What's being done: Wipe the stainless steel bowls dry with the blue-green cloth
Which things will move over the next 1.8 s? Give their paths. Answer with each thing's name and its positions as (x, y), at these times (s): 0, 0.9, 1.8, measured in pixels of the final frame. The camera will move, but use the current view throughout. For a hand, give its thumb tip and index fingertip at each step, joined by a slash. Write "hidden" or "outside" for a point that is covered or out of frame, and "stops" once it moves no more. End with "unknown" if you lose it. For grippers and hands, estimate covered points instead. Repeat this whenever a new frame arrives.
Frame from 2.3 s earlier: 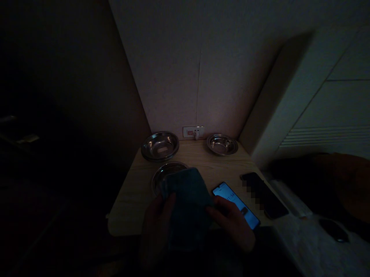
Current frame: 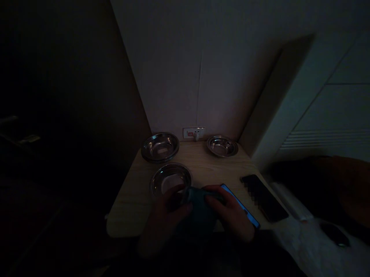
left hand: (191, 202)/(186, 186) (186, 207)/(181, 193) (178, 196)/(174, 200)

